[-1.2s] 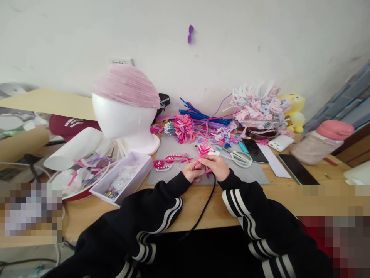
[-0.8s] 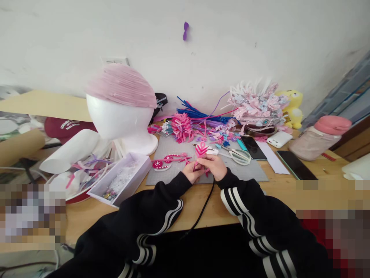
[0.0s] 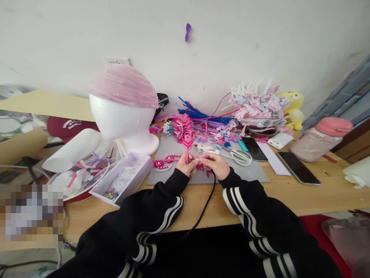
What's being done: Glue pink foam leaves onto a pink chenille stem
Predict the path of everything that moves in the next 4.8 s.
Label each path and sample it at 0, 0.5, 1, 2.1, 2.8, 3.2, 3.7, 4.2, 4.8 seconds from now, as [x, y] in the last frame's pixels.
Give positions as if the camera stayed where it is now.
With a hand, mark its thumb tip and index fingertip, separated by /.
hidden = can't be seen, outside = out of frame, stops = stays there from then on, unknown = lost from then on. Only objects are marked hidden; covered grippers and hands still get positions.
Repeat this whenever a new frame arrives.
white hot glue gun: [208, 150] [208, 150] [208, 150] [210, 152] [217, 147] [211, 151] stops
left hand: [201, 159]/[190, 159] [201, 159]/[196, 159] [195, 151]/[198, 154] [194, 156]/[189, 159] [192, 153]/[187, 158] [194, 153]/[188, 157] [195, 155]/[189, 159] stops
right hand: [200, 160]/[200, 161] [202, 159]/[203, 162] [216, 146]/[214, 150] [205, 160]/[215, 168] [216, 150]/[211, 153] [209, 158]/[209, 164] [208, 159]/[210, 165] [207, 159]/[209, 165] [208, 153]/[214, 161]

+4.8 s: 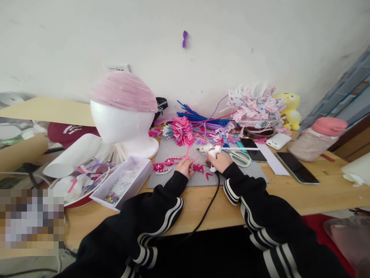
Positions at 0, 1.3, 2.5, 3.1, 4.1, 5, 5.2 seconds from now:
pink chenille stem with leaves: [189, 144] [194, 145] [204, 150] [205, 150] [192, 146] [200, 147] [204, 147]
pink V-shaped foam leaf: hidden [199, 163] [204, 155] [204, 155] [192, 149] [199, 150] [202, 150]
pink V-shaped foam leaf: hidden hidden hidden hidden [199, 167] [199, 160] [201, 158]
left hand: [195, 158]/[189, 162] [199, 158]/[193, 164] [203, 160]/[202, 166] [204, 162]/[204, 167] [193, 154]/[193, 162] [202, 162]/[198, 164] [203, 166]/[200, 167]
right hand: [207, 155]/[213, 163] [202, 161]/[203, 163] [207, 154]/[206, 157] [208, 154]/[207, 157] [199, 169]/[200, 168] [203, 159]/[201, 162] [205, 157]/[201, 160]

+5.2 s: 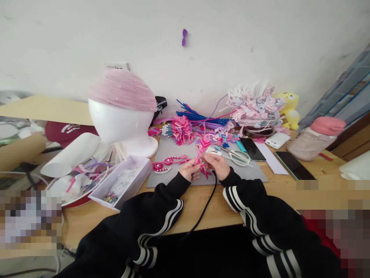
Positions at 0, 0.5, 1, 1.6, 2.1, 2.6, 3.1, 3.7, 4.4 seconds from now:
pink chenille stem with leaves: [203, 147] [206, 150] [206, 152] [207, 152] [206, 151] [199, 146] [191, 144] [182, 142] [186, 143]
pink V-shaped foam leaf: [202, 150] [204, 152] [205, 154] [205, 154] [205, 153] [199, 149] [191, 147] [182, 145] [186, 145]
pink V-shaped foam leaf: [201, 158] [203, 159] [203, 161] [203, 161] [203, 162] [196, 161] [191, 159] [187, 157] [189, 159]
left hand: [202, 166]/[199, 166] [205, 168]/[203, 169] [206, 169]/[204, 170] [206, 170]/[205, 170] [207, 170]/[206, 170] [202, 164]/[197, 166] [195, 160]/[190, 165] [189, 158]/[185, 162] [190, 160]/[186, 164]
right hand: [204, 156]/[201, 160] [203, 159]/[203, 163] [202, 160]/[204, 164] [203, 159]/[202, 162] [201, 160]/[204, 164] [204, 157]/[203, 155] [208, 156]/[218, 169] [215, 154]/[216, 159] [207, 164]/[209, 170]

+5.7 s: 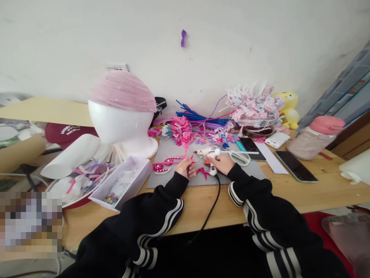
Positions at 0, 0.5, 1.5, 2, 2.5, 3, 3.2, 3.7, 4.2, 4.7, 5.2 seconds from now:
pink chenille stem with leaves: [186, 144] [187, 144] [186, 143] [189, 143] [202, 146] stops
pink V-shaped foam leaf: [186, 146] [187, 146] [186, 145] [189, 145] [201, 149] hidden hidden hidden hidden hidden hidden
pink V-shaped foam leaf: [190, 159] [193, 159] [199, 161] [200, 159] [199, 157] stops
left hand: [195, 157]/[188, 163] [198, 158]/[192, 161] [199, 158]/[193, 160] [195, 154]/[193, 160] [199, 158]/[198, 164] [202, 160]/[201, 166] [202, 161]/[203, 167] [203, 161]/[203, 166] [201, 161]/[202, 165] [205, 164]/[207, 168] [205, 163]/[210, 173]
right hand: [207, 158]/[215, 168] [198, 164]/[198, 162] [202, 158]/[204, 161] [204, 159]/[205, 159] [204, 157]/[204, 159] [204, 156]/[205, 161] [204, 156]/[205, 160] [204, 156]/[205, 159] [202, 159]/[201, 163] stops

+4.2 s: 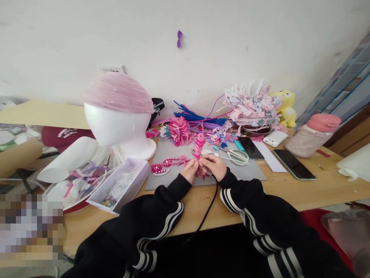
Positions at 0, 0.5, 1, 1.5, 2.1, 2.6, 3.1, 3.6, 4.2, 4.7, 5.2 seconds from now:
pink chenille stem with leaves: [199, 147] [201, 148] [199, 147] [199, 147] [194, 152] [193, 153] [193, 152] [195, 151] [200, 147] [183, 145] [187, 145]
left hand: [199, 161]/[200, 166] [203, 164]/[205, 168] [203, 163]/[208, 173] [204, 166]/[208, 175] [200, 161]/[197, 163] [200, 161]/[196, 164] [199, 161]/[195, 166] [193, 157]/[193, 160] [206, 170]/[205, 172] [192, 156]/[193, 159] [194, 158]/[194, 162]
right hand: [200, 160]/[199, 163] [200, 161]/[201, 163] [200, 160]/[202, 164] [200, 161]/[203, 166] [197, 167]/[201, 168] [196, 167]/[200, 169] [196, 167]/[200, 169] [197, 163]/[201, 168] [200, 159]/[201, 162] [199, 166]/[200, 168] [200, 168]/[199, 168]

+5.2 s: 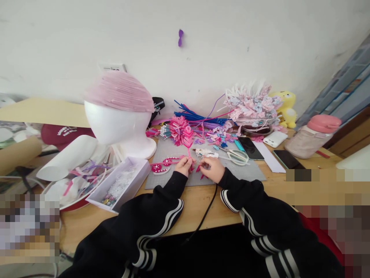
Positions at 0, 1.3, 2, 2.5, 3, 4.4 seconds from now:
white hot glue gun: [206, 154] [208, 155] [214, 149] [211, 154] [211, 155] [207, 154]
pink V-shaped foam leaf: [200, 167] [195, 159] [193, 158] [194, 158] [195, 158] [198, 158]
right hand: [200, 168]/[199, 168] [204, 161]/[215, 169] [213, 151]/[210, 156] [209, 157]/[211, 163] [208, 158]/[209, 163] [203, 157]/[203, 169]

